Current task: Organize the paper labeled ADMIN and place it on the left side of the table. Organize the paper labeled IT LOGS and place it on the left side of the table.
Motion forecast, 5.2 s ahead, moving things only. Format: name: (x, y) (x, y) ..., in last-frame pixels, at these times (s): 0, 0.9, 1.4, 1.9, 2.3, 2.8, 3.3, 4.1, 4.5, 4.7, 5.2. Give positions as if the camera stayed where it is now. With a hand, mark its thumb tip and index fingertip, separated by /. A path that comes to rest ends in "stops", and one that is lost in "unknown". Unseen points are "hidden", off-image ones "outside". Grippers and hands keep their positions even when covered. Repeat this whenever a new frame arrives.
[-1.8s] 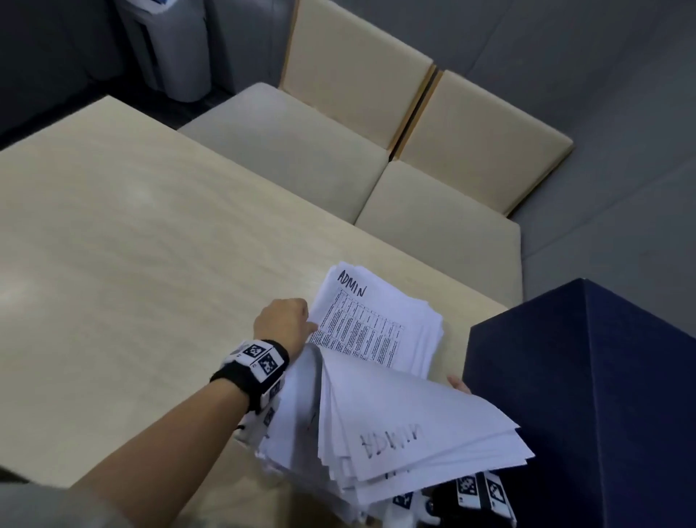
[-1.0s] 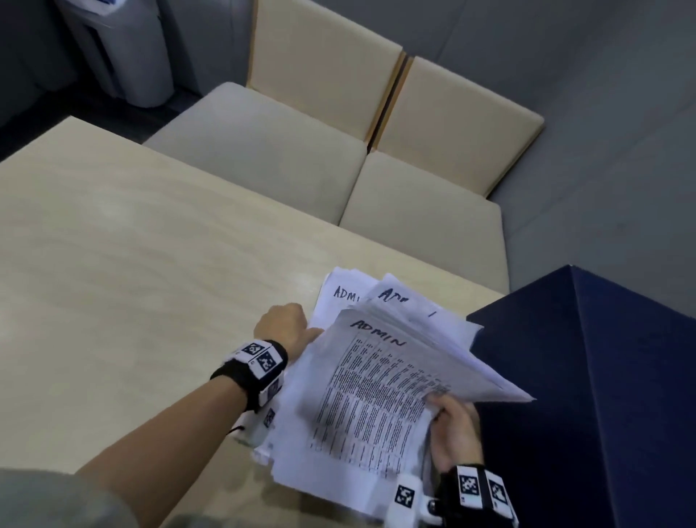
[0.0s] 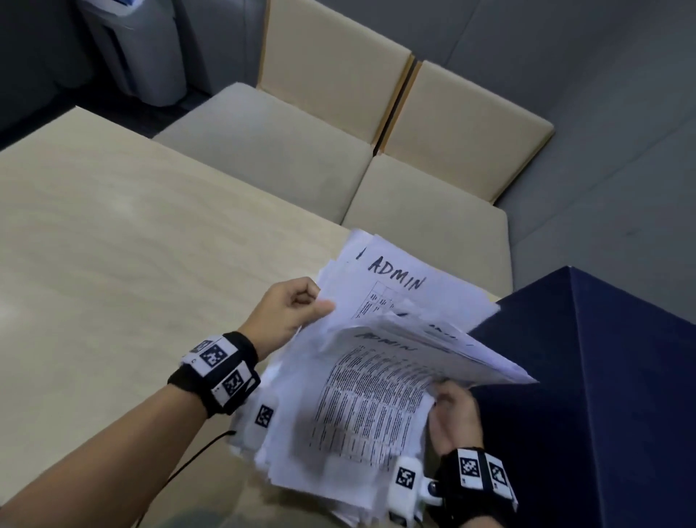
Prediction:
paper stack labeled ADMIN: (370, 392) (372, 398) (364, 396) (363, 396) (382, 373) (409, 317) (408, 309) (161, 223) (91, 214) (97, 187) (69, 170)
left hand: (330, 305)/(316, 307) (316, 339)/(316, 342) (292, 317)/(291, 319) (305, 328)/(329, 325) (342, 330)/(347, 315) (386, 277)/(362, 257) (404, 285)/(362, 239) (28, 228)/(30, 227) outside outside (173, 226)/(169, 227)
right hand: (429, 390)/(434, 382) (444, 396)/(438, 377) (420, 401)/(417, 380) (421, 394)/(418, 381) (436, 368)/(443, 350) (452, 336)/(474, 316) (431, 322)/(441, 320) (240, 237)/(253, 238) (250, 290)/(257, 295) unknown

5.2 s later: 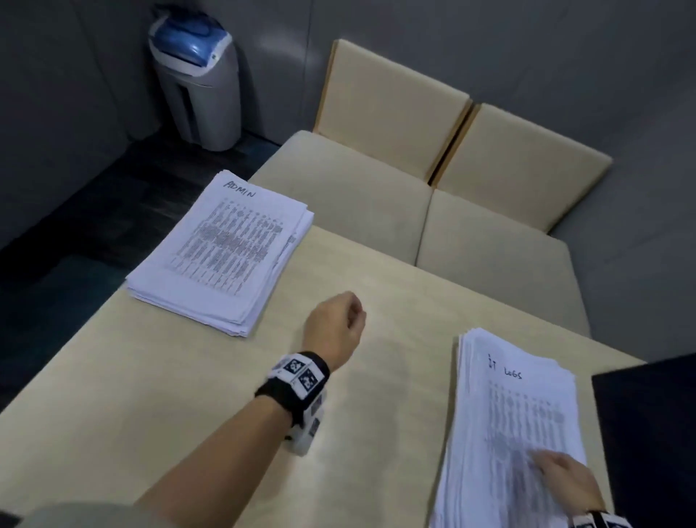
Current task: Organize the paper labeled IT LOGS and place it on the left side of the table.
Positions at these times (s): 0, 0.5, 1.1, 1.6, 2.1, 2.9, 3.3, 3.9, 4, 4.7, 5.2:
paper stack labeled IT LOGS: (517, 441) (529, 456) (558, 467) (543, 475) (542, 472) (553, 475) (550, 466) (548, 482) (552, 485) (553, 460) (538, 471)
left hand: (362, 314)/(358, 315) (476, 411)/(463, 415) (445, 410)/(457, 421) (450, 401)/(438, 419) (481, 422)/(481, 420) (490, 407)/(491, 407) (476, 415)/(483, 406) (466, 389)/(452, 402) (482, 390)/(475, 407) (463, 389)/(472, 395) (474, 432)/(503, 429)
right hand: (529, 452)/(529, 459) (573, 453)/(593, 465) (600, 488)/(593, 467) (584, 487)/(575, 474) (585, 471)/(571, 451) (604, 485)/(599, 471) (597, 473)/(599, 463) (603, 490)/(599, 472) (602, 490)/(601, 476) (599, 475)/(595, 466) (580, 449)/(568, 443)

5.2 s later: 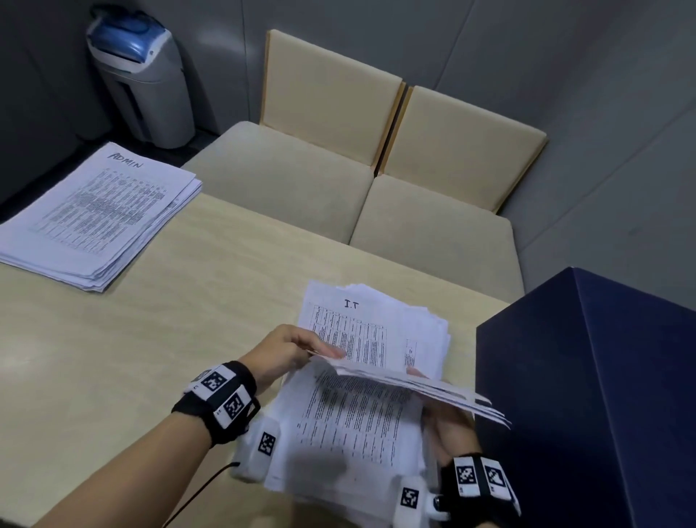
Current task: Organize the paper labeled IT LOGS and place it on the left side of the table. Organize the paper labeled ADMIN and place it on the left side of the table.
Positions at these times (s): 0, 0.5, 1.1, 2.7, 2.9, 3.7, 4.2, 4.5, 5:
paper stack labeled IT LOGS: (364, 401) (368, 416) (367, 406) (381, 417) (386, 419) (410, 299) (55, 221) outside outside
left hand: (300, 365)/(328, 360) (303, 327)/(287, 339) (319, 317)/(315, 345) (320, 302)/(343, 353) (324, 338)/(314, 351) (364, 287)/(334, 254) (156, 261)/(159, 259) outside outside
right hand: (413, 380)/(410, 378) (421, 403)/(413, 383) (428, 384)/(426, 385) (430, 402)/(433, 405) unknown

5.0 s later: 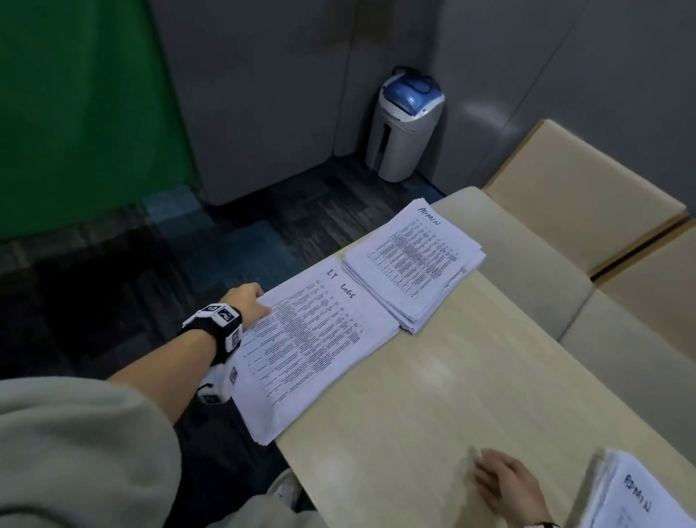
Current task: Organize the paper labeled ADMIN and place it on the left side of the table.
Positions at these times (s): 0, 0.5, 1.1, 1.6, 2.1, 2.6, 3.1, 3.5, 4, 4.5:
paper stack labeled IT LOGS: (304, 343) (338, 343) (636, 483) stops
paper stack labeled ADMIN: (636, 506) (636, 506) outside outside outside outside outside outside outside outside
left hand: (269, 311)/(261, 307) (364, 308)/(355, 294) (605, 517)/(593, 521) (590, 515)/(577, 514) (622, 508)/(604, 518) (650, 510)/(604, 507) (581, 483)/(572, 488) (598, 519)/outside (607, 522)/(591, 502) outside
right hand: (482, 454)/(484, 452) (590, 505)/(597, 500) outside outside outside outside outside outside outside outside

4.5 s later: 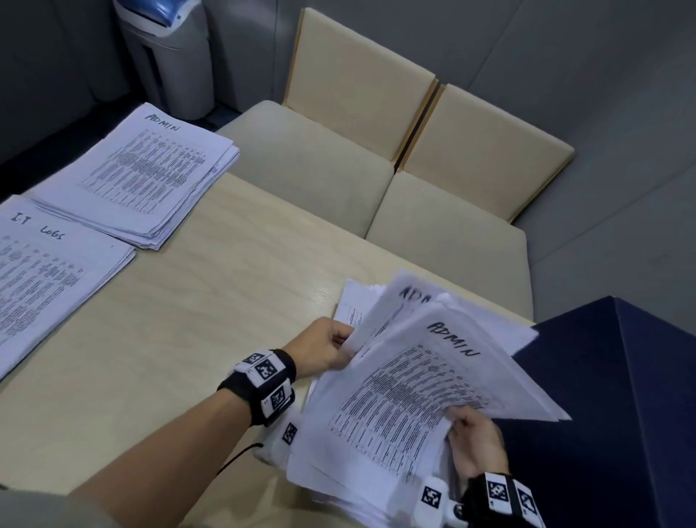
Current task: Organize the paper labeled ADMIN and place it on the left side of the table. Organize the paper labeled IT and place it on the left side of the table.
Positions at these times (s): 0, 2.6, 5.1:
paper stack labeled ADMIN: (402, 403) (137, 173) (137, 173)
left hand: (352, 363)/(361, 363) (287, 285)/(278, 291) unknown
right hand: (446, 418)/(450, 412) (413, 388)/(449, 420) unknown

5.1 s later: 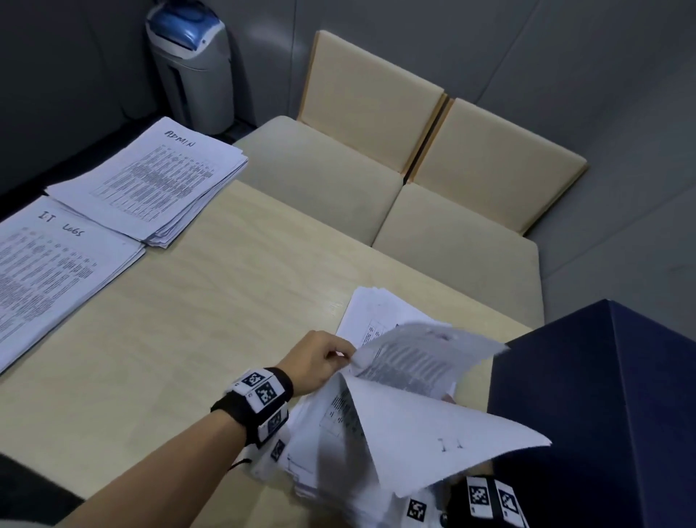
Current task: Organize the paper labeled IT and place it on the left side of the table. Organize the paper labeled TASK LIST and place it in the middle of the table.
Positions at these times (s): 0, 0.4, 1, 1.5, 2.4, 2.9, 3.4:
paper stack labeled IT: hidden hidden (414, 430) (405, 401) (345, 279) (35, 294) outside

